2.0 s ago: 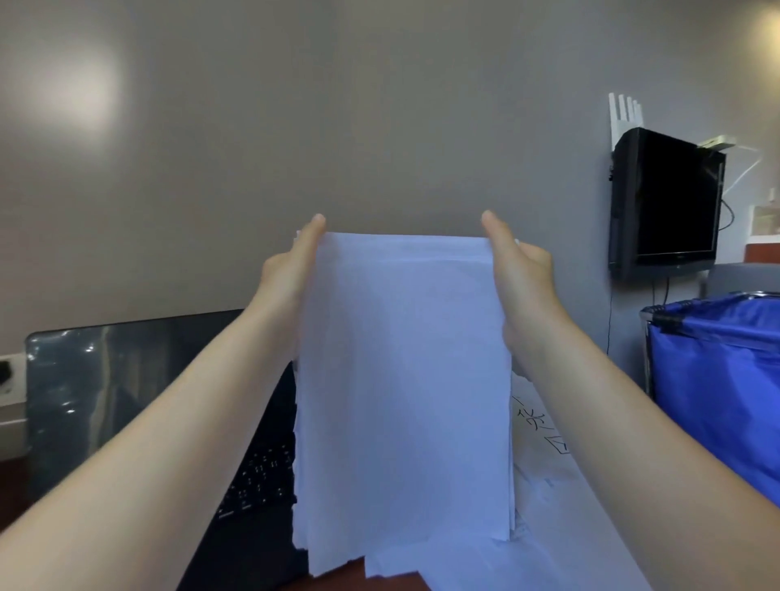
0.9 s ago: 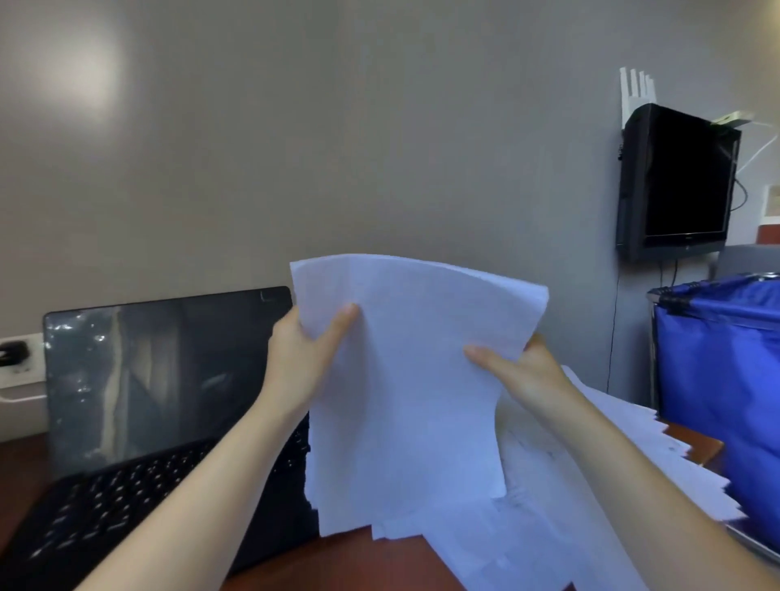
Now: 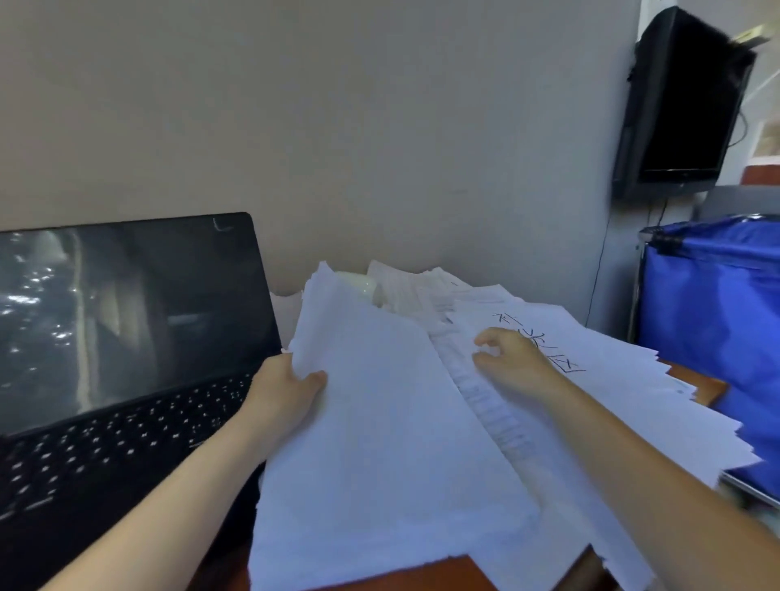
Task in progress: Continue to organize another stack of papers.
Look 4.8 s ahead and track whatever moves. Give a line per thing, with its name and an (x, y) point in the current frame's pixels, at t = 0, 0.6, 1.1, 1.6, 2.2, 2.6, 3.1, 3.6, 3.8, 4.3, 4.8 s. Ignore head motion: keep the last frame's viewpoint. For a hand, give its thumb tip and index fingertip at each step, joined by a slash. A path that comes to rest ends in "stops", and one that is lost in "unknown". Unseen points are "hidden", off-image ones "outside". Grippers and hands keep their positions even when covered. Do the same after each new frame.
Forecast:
stack of white papers: (372, 439) (372, 414) (358, 422) (327, 473) (351, 519) (350, 516) (347, 522) (326, 532) (332, 536) (365, 511) (364, 505)
sheet with large handwritten characters: (548, 347) (483, 332) (410, 311) (381, 370) (354, 397) (353, 396) (344, 398) hidden hidden hidden hidden
blank white sheet: hidden (564, 397) (564, 397) (564, 397) (564, 397) (557, 406) (380, 372) (341, 411) (341, 411) (349, 409) (349, 398)
bunch of printed text sheets: hidden hidden hidden hidden hidden hidden hidden (555, 410) (555, 410) (515, 404) (522, 396)
left hand: (319, 371)/(322, 366) (309, 361)/(312, 366) (284, 374)/(292, 378) (276, 375)/(276, 361) (295, 368)/(276, 355) (284, 374)/(272, 347) (290, 377)/(283, 352) (291, 349)/(283, 371) (305, 379)/(283, 373) (287, 372)/(289, 362) (278, 365)/(283, 350)
right hand: (476, 355)/(472, 344) (519, 361)/(505, 362) (456, 326)/(457, 343) (440, 361)/(451, 343) (431, 387)/(429, 388) (476, 392)/(493, 385) (419, 322)/(418, 329) (391, 368)/(403, 361) (408, 388)/(421, 353) (498, 376)/(523, 351) (544, 378)/(548, 376)

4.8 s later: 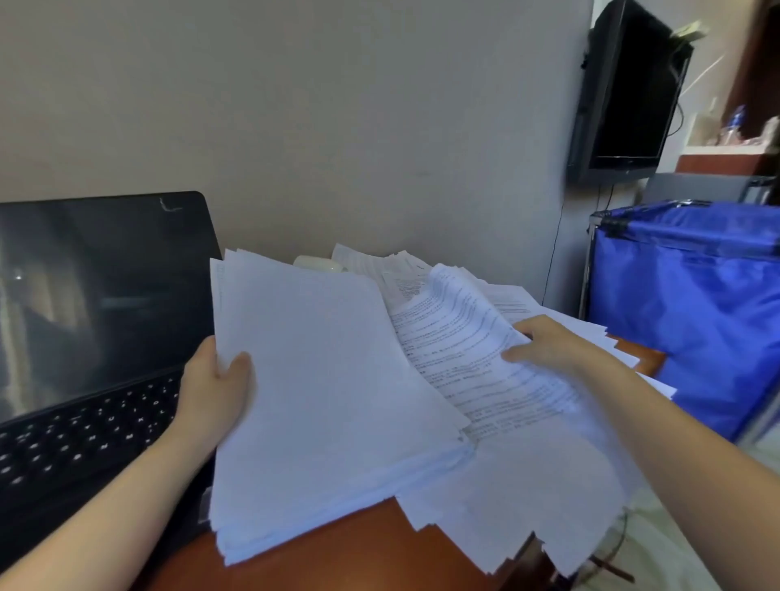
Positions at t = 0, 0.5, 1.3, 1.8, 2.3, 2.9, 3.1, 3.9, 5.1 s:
stack of white papers: (335, 487) (334, 489) (328, 492) (321, 492) (321, 502) (303, 517) (304, 523) (329, 523) (334, 543)
bunch of printed text sheets: (487, 372) (497, 356) (475, 345) (531, 274) (385, 350) (361, 367) (356, 370) (347, 390) (341, 421)
left hand: (239, 352)/(244, 337) (240, 355)/(244, 341) (240, 355)/(242, 342) (233, 357)/(238, 343) (241, 340)/(253, 359) (250, 351)/(243, 345) (228, 355)/(238, 344) (234, 347)/(239, 371) (244, 364)/(247, 316)
right hand: (506, 354)/(510, 352) (546, 325)/(541, 328) (510, 353)/(512, 342) (561, 300)/(562, 295) (421, 362)/(413, 343) (435, 323)/(425, 326) (428, 328)/(414, 331) (404, 342)/(396, 339) (433, 384)/(440, 369)

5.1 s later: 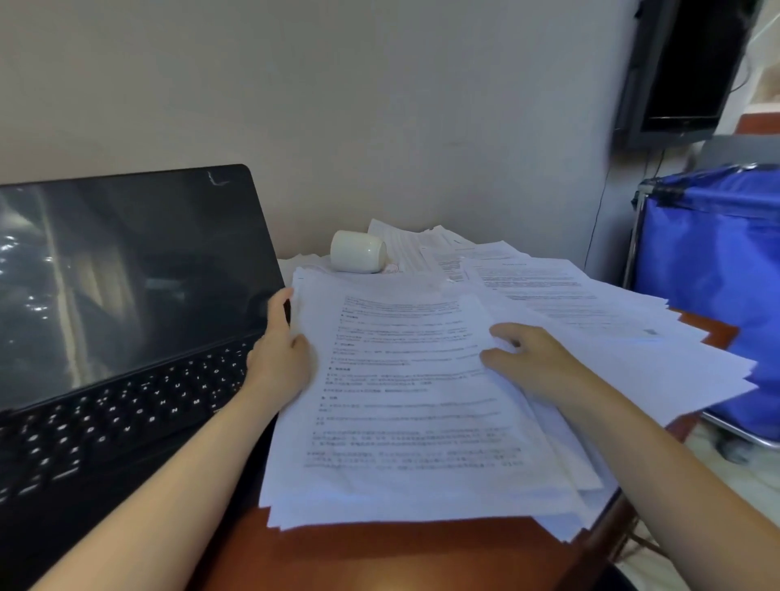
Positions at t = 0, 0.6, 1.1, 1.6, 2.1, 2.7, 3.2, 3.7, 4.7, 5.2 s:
stack of white papers: (390, 509) (391, 501) (384, 486) (378, 476) (384, 483) (388, 478) (389, 481) (337, 474) (330, 470) (330, 485)
bunch of printed text sheets: (402, 390) (388, 394) (382, 383) (374, 384) hidden hidden hidden hidden hidden hidden
blank white sheet: (622, 372) (622, 372) (535, 339) (571, 244) (395, 360) (393, 382) (387, 385) (315, 400) hidden hidden
printed form with QR code: (555, 299) (555, 299) (555, 299) (555, 299) (555, 299) (563, 292) (474, 265) (372, 356) (391, 373) (389, 361)
left hand: (296, 335)/(297, 288) (314, 336)/(311, 337) (298, 324)/(300, 315) (294, 322)/(296, 317) (297, 294)/(293, 317) (306, 333)/(295, 326) (309, 336)/(292, 322) (305, 329)/(318, 311) (313, 330)/(288, 308) (309, 334)/(296, 315)
right hand: (487, 356)/(491, 342) (443, 335)/(446, 302) (523, 342)/(524, 337) (606, 257)/(601, 244) (432, 335)/(428, 316) (513, 330)/(528, 327) (497, 283)/(508, 313) (358, 293)/(379, 304) (413, 338)/(419, 355) (463, 332)/(458, 333)

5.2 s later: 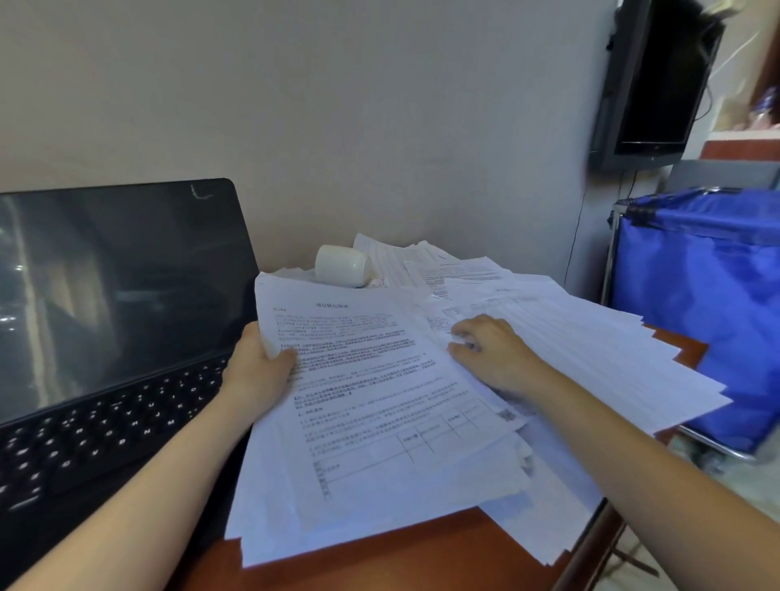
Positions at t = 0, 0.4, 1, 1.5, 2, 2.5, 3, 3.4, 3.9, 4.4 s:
stack of white papers: (311, 506) (291, 514) (289, 522) (305, 531) (296, 527) (302, 522) (310, 516) (330, 505) (335, 507) (333, 510)
printed form with QR code: (372, 378) (353, 374) (347, 377) (350, 385) (340, 378) (335, 379) (339, 385) (348, 389) (350, 396) (351, 413)
printed form with QR code: (453, 331) (434, 337) (441, 338) (435, 330) (447, 321) (458, 323) (528, 270) (451, 294) (413, 321) (372, 321)
left hand: (291, 349)/(278, 330) (271, 338)/(262, 318) (263, 337)/(260, 323) (266, 338)/(264, 332) (254, 340)/(256, 329) (251, 342)/(253, 331) (255, 343)/(258, 335) (264, 345)/(268, 340) stops
right hand: (446, 348)/(441, 348) (429, 354)/(447, 347) (432, 338)/(440, 332) (431, 346)/(451, 358) (463, 309)/(484, 325) (473, 310)/(466, 313) (580, 273)/(580, 262) (509, 307)/(514, 291) (472, 341)/(467, 336) (456, 317)/(480, 287)

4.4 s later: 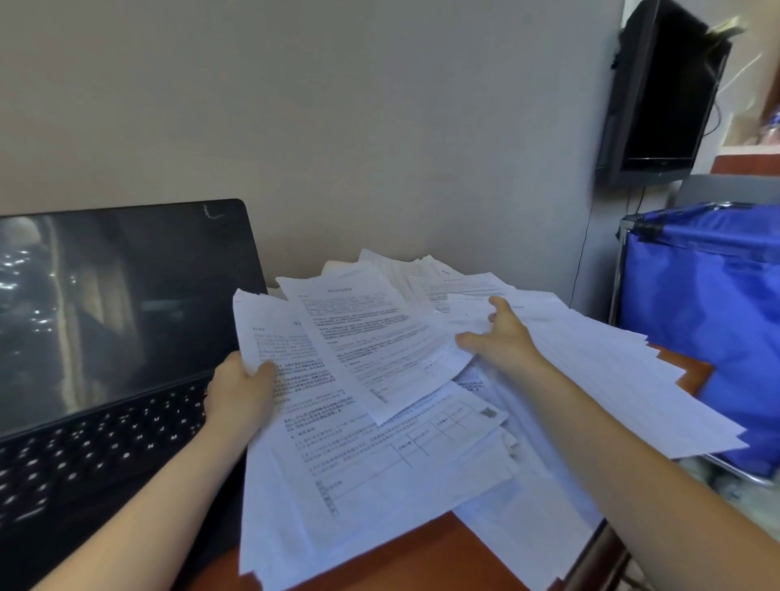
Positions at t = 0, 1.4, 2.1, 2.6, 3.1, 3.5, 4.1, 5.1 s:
stack of white papers: (329, 530) (353, 504) (362, 501) (348, 540) (369, 561) (365, 560) (370, 565) (361, 551)
printed form with QR code: (347, 433) (401, 470) (392, 468) hidden hidden hidden hidden hidden
printed form with QR code: (372, 339) (363, 340) (375, 356) (365, 412) (387, 422) hidden hidden hidden
sheet with dense printed table: (622, 384) (622, 384) (622, 384) (622, 384) (492, 358) (386, 457) (382, 435) (373, 429)
printed form with QR code: hidden hidden hidden hidden hidden (547, 389) (547, 389) (526, 309)
left hand: (267, 358)/(272, 357) (240, 347)/(261, 366) (267, 343)/(267, 365) (272, 358)/(274, 342) (289, 363)/(291, 356) (285, 351)/(286, 376) (301, 374)/(283, 360) (291, 368)/(282, 357)
right hand: (455, 336)/(480, 306) (396, 275)/(388, 272) (417, 312)/(404, 303) (491, 415)/(508, 386) (513, 367)/(526, 378) (320, 399)/(323, 428) (448, 385)/(458, 345) (579, 324)/(576, 314)

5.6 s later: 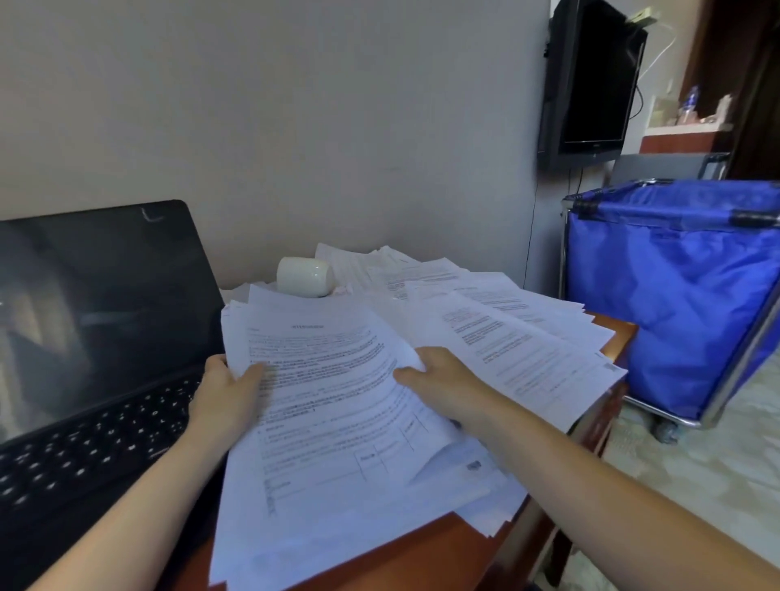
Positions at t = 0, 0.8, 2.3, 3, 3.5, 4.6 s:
stack of white papers: (335, 530) (347, 524) (328, 524) (325, 522) (327, 527) (272, 537)
printed form with QR code: (335, 402) (355, 473) hidden hidden hidden hidden
printed form with QR code: (518, 353) (377, 352) (326, 401) hidden hidden hidden
blank white sheet: hidden hidden (438, 293) (338, 398) (323, 405) (242, 451)
printed form with QR code: hidden hidden hidden (504, 356) (481, 353) (347, 414)
left hand: (262, 356)/(245, 362) (248, 369)/(247, 366) (237, 358)/(240, 345) (256, 369)/(262, 365) (234, 364)/(233, 350) (253, 372)/(254, 368)
right hand: (394, 369)/(392, 380) (426, 341)/(420, 337) (489, 312)/(485, 310) (382, 381)/(381, 363) (470, 440)/(472, 396) (314, 406)/(312, 425)

